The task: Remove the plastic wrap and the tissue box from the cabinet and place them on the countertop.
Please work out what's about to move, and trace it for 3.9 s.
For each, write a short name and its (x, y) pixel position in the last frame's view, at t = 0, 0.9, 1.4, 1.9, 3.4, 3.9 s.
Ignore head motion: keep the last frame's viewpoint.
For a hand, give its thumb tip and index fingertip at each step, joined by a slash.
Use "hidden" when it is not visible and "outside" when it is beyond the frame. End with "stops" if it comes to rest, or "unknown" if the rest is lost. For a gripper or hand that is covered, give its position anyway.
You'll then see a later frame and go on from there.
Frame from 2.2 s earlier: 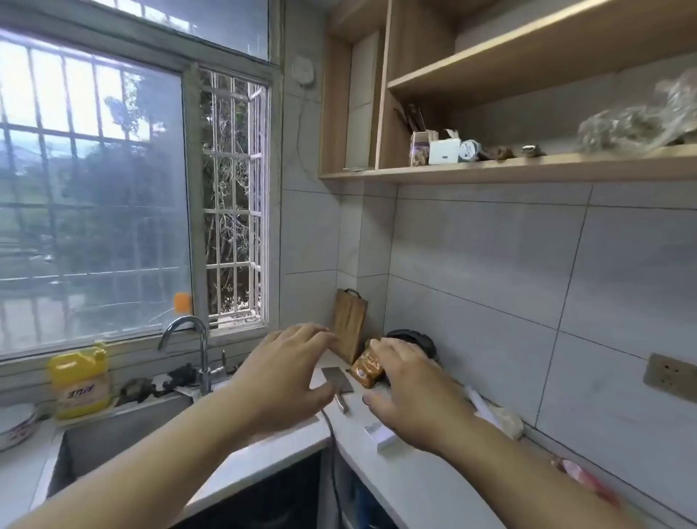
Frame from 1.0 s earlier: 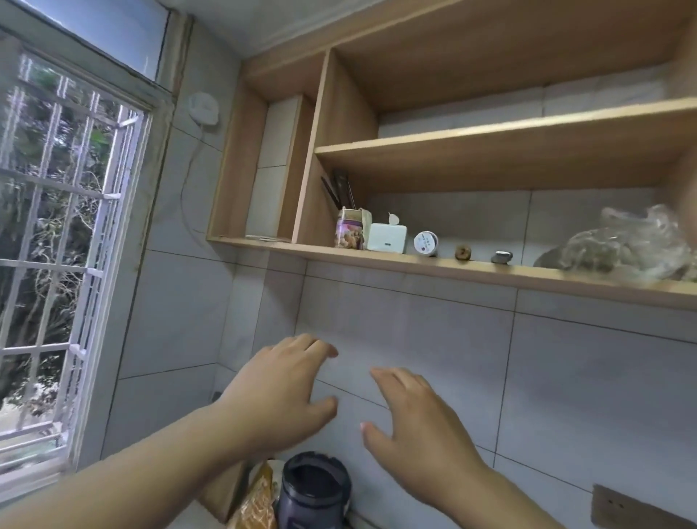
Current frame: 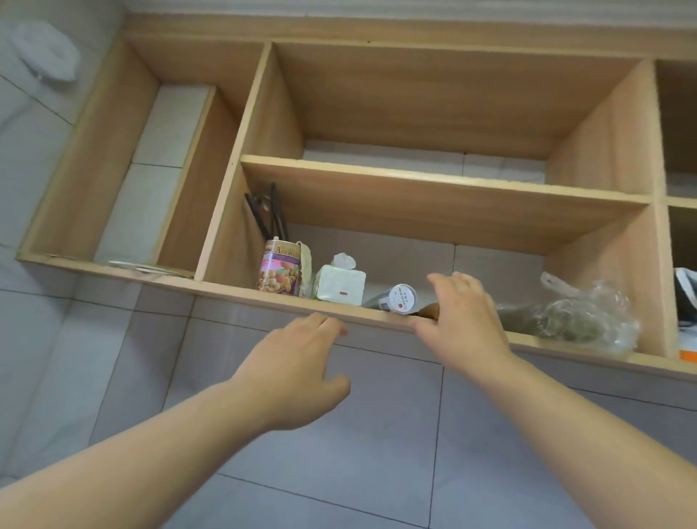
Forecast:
plastic wrap roll with green label: (394, 299) (410, 262) (445, 242) (445, 294) (268, 310) (272, 312)
left hand: (352, 370)/(350, 321) (359, 352)/(357, 308) (429, 297)/(414, 228) (468, 325)/(455, 275) (298, 298)/(284, 292) (295, 300)/(281, 301)
right hand: (417, 314)/(432, 274) (421, 267)/(435, 259) (502, 201)/(524, 189) (531, 192)/(503, 206) (339, 298)/(355, 269) (321, 282)/(347, 260)

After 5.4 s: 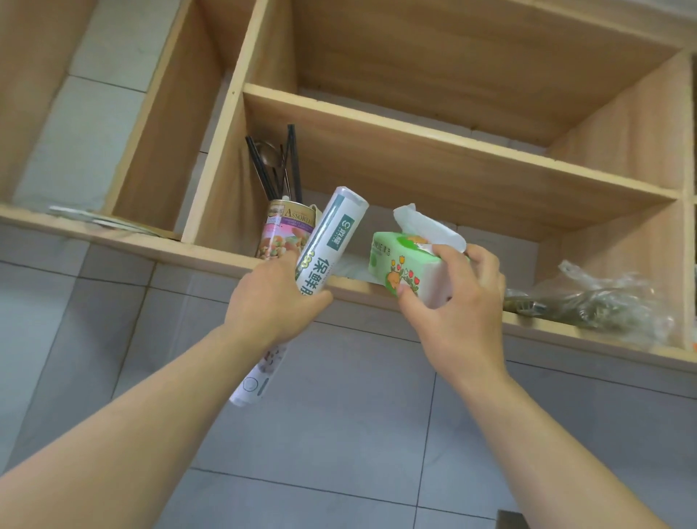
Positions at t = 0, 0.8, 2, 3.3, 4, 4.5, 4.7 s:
plastic wrap roll with green label: (301, 294) outside hidden outside outside outside outside
green tissue pack: (409, 267) outside hidden outside outside outside outside
left hand: (326, 293)/(303, 281) outside unknown
right hand: (404, 285)/(428, 246) outside unknown

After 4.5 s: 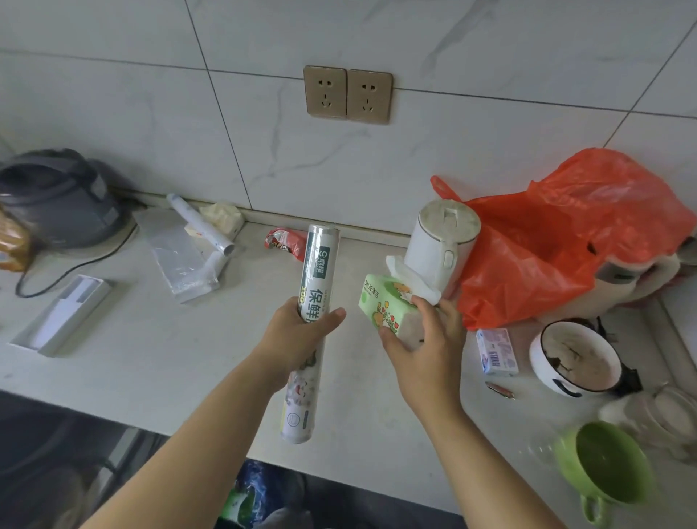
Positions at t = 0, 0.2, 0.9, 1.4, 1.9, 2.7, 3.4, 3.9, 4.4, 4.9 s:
plastic wrap roll with green label: (309, 333) (307, 332) (333, 306) (346, 295) (346, 301) (327, 295) (332, 294) (344, 290) (343, 287) (341, 280)
green tissue pack: (394, 309) (385, 305) (359, 302) (361, 297) (371, 285) (371, 259) (373, 248) (378, 249) stops
left hand: (341, 310)/(323, 315) (333, 305)/(318, 313) (337, 281)/(330, 283) (351, 271)/(343, 277) (353, 277)/(335, 274) (329, 269)/(319, 271) (339, 269)/(325, 267) (350, 265)/(335, 265) (347, 264)/(330, 260) (334, 283)/(331, 274)
right hand: (382, 331)/(409, 298) (371, 323)/(396, 293) (338, 310)/(360, 289) (343, 302)/(364, 288) (350, 296)/(370, 286) (381, 267)/(376, 250) (369, 284)/(366, 268) (363, 282)/(368, 261) (356, 276)/(366, 260) (326, 294)/(329, 281)

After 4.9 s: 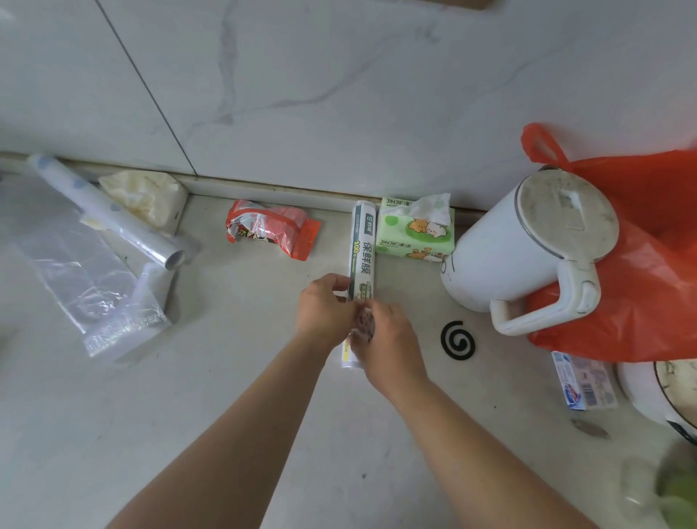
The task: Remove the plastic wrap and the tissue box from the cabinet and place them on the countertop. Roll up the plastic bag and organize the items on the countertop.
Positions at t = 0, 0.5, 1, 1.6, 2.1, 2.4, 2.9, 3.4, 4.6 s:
left hand: (359, 303)/(350, 286) (340, 335)/(331, 310) outside outside outside outside outside outside outside
right hand: (355, 330)/(356, 307) (350, 352)/(364, 325) outside outside outside outside outside outside outside

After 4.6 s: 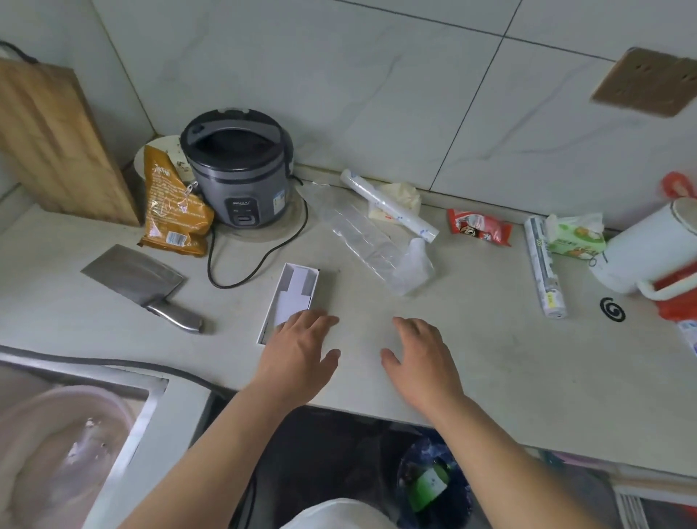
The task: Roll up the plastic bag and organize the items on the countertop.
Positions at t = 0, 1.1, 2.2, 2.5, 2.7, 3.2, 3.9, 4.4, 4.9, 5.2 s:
white roll with blue marks: (390, 205) (382, 197) (369, 206) (354, 226) (347, 234) (338, 263) (329, 274) (333, 267) stops
roll of clear plastic bags: (412, 265) (412, 265) (412, 265) (412, 265) (412, 265) (412, 265) (410, 264) (413, 266) (410, 242) (409, 227)
left hand: (335, 349)/(334, 317) (378, 258)/(370, 236) (379, 229)/(365, 221) (374, 245)/(365, 234) (358, 254)/(349, 239) (347, 253)/(333, 255) (341, 266)/(319, 258) (354, 254)/(338, 242) (393, 230)/(386, 235) (402, 220)/(397, 224)
right hand: (387, 346)/(396, 318) (411, 228)/(415, 217) (391, 243)/(396, 235) (373, 273)/(378, 253) (379, 282)/(383, 260) (385, 277)/(387, 260) (416, 252)/(421, 242) (411, 241)/(421, 248) (429, 223)/(426, 216) (431, 231)/(428, 208)

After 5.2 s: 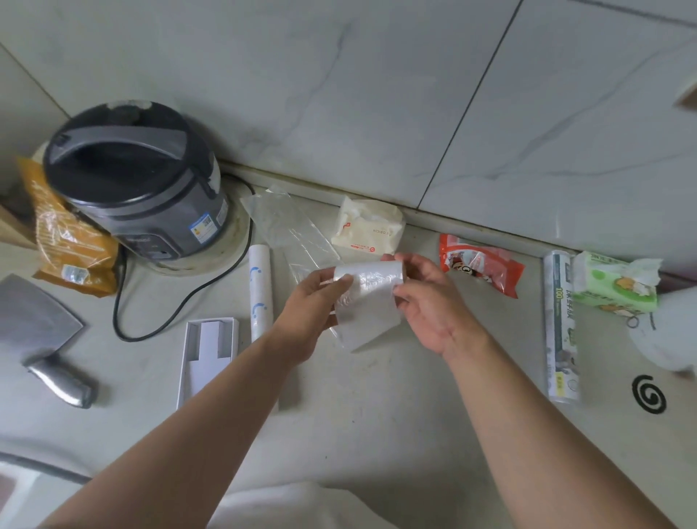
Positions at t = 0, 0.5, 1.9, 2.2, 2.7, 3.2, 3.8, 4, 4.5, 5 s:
roll of clear plastic bags: (368, 279) (359, 295) (355, 287) (359, 278) (358, 282) (360, 279) (351, 265) (358, 270) (357, 283) (349, 271)
left hand: (350, 278)/(348, 277) (349, 287)/(339, 269) (356, 291)/(344, 271) (355, 290)/(342, 261) (354, 286)/(339, 262) (352, 282)/(341, 263) (341, 275)/(332, 255) (346, 282)/(338, 257) (355, 299)/(340, 253) (349, 289)/(337, 253)
right hand: (391, 296)/(389, 262) (393, 277)/(391, 273) (385, 268)/(382, 257) (382, 260)/(380, 269) (382, 263)/(378, 271) (387, 254)/(378, 254) (383, 277)/(379, 255) (389, 268)/(382, 238) (383, 253)/(376, 269) (373, 277)/(372, 246)

